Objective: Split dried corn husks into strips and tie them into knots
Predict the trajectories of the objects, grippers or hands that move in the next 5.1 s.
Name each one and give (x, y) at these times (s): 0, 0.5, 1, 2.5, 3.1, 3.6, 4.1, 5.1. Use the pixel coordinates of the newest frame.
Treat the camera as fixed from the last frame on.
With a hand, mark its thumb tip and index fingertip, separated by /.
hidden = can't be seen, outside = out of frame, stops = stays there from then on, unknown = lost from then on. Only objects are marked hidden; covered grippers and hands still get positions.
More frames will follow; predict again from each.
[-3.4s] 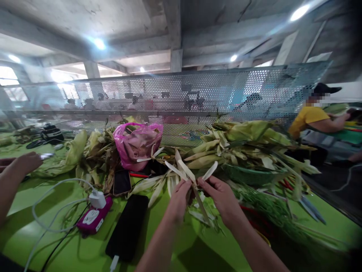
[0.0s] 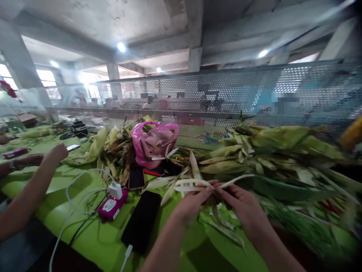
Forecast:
knotted pale corn husk strips: (212, 188) (216, 190) (208, 187) (214, 195) (200, 186) (207, 189) (209, 187) (214, 188)
left hand: (213, 187)/(218, 184) (217, 191)/(219, 198) (210, 186)/(208, 196) (227, 201)/(227, 204) (203, 181)/(203, 188) (210, 197)/(208, 203) (209, 188)/(208, 189) (219, 193)/(218, 197)
right hand: (215, 188)/(211, 188) (219, 186)/(219, 191) (210, 191)/(214, 196) (218, 190)/(216, 191) (207, 198)/(204, 196) (207, 210)/(195, 200) (220, 190)/(219, 189) (218, 187)/(222, 189)

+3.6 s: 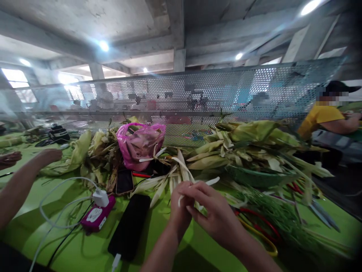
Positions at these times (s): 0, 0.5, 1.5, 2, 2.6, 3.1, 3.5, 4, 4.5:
knotted pale corn husk strips: (192, 184) (195, 182) (199, 182) (193, 182) (197, 184) (201, 188) (202, 191) (198, 194) (197, 192)
left hand: (196, 191)/(194, 197) (194, 183)/(194, 184) (203, 187)/(203, 190) (193, 179)/(192, 185) (200, 193)/(201, 197) (204, 195)/(205, 197) (207, 195)/(206, 197) (203, 195)/(202, 200) (205, 198)/(203, 199)
right hand: (192, 205)/(181, 196) (204, 184)/(203, 183) (202, 181)/(206, 182) (200, 181)/(200, 185) (199, 185)/(202, 185) (204, 179)/(201, 178) (212, 180)/(212, 179) (211, 197)/(216, 206) (205, 190)/(203, 194)

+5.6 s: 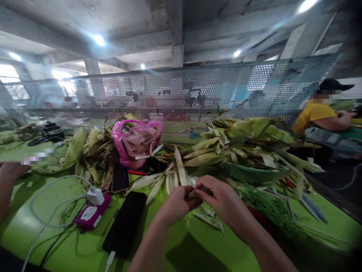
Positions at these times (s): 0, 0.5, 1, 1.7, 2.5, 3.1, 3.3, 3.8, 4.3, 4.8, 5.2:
knotted pale corn husk strips: (193, 193) (194, 188) (195, 188) (195, 187) (186, 176) (187, 177) (187, 177) (186, 176) (186, 177) (197, 185) (200, 188)
left hand: (204, 201)/(202, 200) (193, 193)/(192, 187) (195, 187)/(189, 188) (197, 186)/(191, 189) (189, 179)/(183, 180) (191, 180)/(187, 182) (191, 180)/(185, 181) (188, 178)/(187, 173) (186, 177)/(187, 174) (198, 186)/(198, 189) (204, 195)/(206, 198)
right hand: (199, 190)/(196, 193) (200, 184)/(198, 185) (200, 183)/(200, 185) (200, 183)/(199, 184) (192, 189)/(189, 185) (193, 188)/(192, 186) (192, 188)/(192, 186) (194, 192)/(190, 189) (193, 184)/(192, 182) (206, 175)/(209, 173) (200, 182)/(201, 185)

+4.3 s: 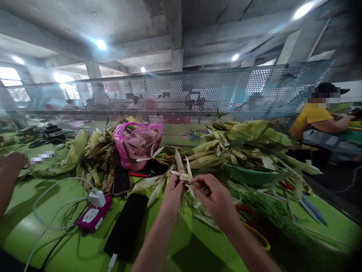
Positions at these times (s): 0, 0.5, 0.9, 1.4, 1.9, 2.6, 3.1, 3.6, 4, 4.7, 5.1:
knotted pale corn husk strips: (187, 179) (198, 187) (201, 190) (194, 183) (189, 181) (200, 189) (206, 193) (184, 179) stops
left hand: (187, 179)/(188, 176) (198, 188)/(199, 191) (204, 197)/(207, 200) (196, 185)/(197, 185) (191, 183)/(190, 183) (199, 190)/(201, 195) (214, 203)/(217, 209) (184, 178)/(183, 175) stops
right hand: (194, 186)/(192, 184) (206, 177)/(210, 175) (200, 184)/(202, 187) (205, 178)/(205, 178) (200, 183)/(204, 189) (205, 179)/(211, 165) (201, 182)/(202, 186) (194, 187)/(193, 186) (192, 190)/(190, 192) (189, 191)/(188, 188) (187, 192)/(188, 196)

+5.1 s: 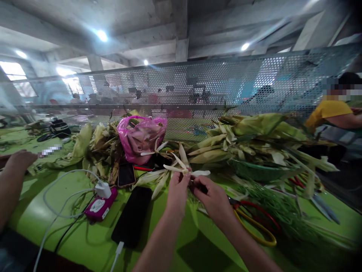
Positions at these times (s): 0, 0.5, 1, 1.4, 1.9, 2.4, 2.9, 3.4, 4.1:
knotted pale corn husk strips: (187, 172) (189, 172) (192, 173) (186, 176) (196, 177) (201, 178) (205, 179) (205, 181) (196, 177)
left hand: (190, 172)/(191, 169) (189, 171)/(192, 166) (195, 173)/(196, 166) (186, 169)/(189, 165) (197, 174)/(200, 172) (200, 176)/(199, 178) (204, 180)/(206, 183) (209, 182)/(209, 182) (199, 176)/(197, 177)
right hand: (192, 186)/(193, 190) (197, 185)/(195, 185) (191, 185)/(192, 186) (191, 196)/(193, 196) (201, 175)/(201, 179) (207, 173)/(210, 179) (206, 174)/(208, 177) (210, 171)/(207, 175) (204, 177)/(203, 180)

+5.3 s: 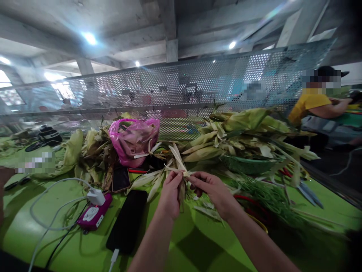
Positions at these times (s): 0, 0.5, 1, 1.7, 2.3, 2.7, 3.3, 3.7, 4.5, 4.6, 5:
knotted pale corn husk strips: (185, 175) (190, 175) (195, 177) (194, 177) (195, 182) (190, 173) (186, 177) (187, 178) (186, 175) (185, 175) (191, 175)
left hand: (184, 173)/(183, 172) (192, 177)/(190, 174) (202, 180)/(197, 180) (198, 177)/(195, 182) (204, 182)/(201, 187) (193, 175)/(191, 173) (184, 171)/(185, 173) (185, 172)/(186, 174) (188, 172)/(189, 176) (185, 171)/(187, 175) (194, 176)/(194, 181)
right hand: (189, 177)/(189, 180) (194, 172)/(193, 180) (199, 171)/(199, 173) (200, 171)/(202, 177) (200, 174)/(196, 173) (193, 173)/(187, 174) (188, 176)/(185, 175) (190, 176)/(187, 175) (191, 176)/(189, 178) (188, 180)/(191, 185) (194, 175)/(191, 174)

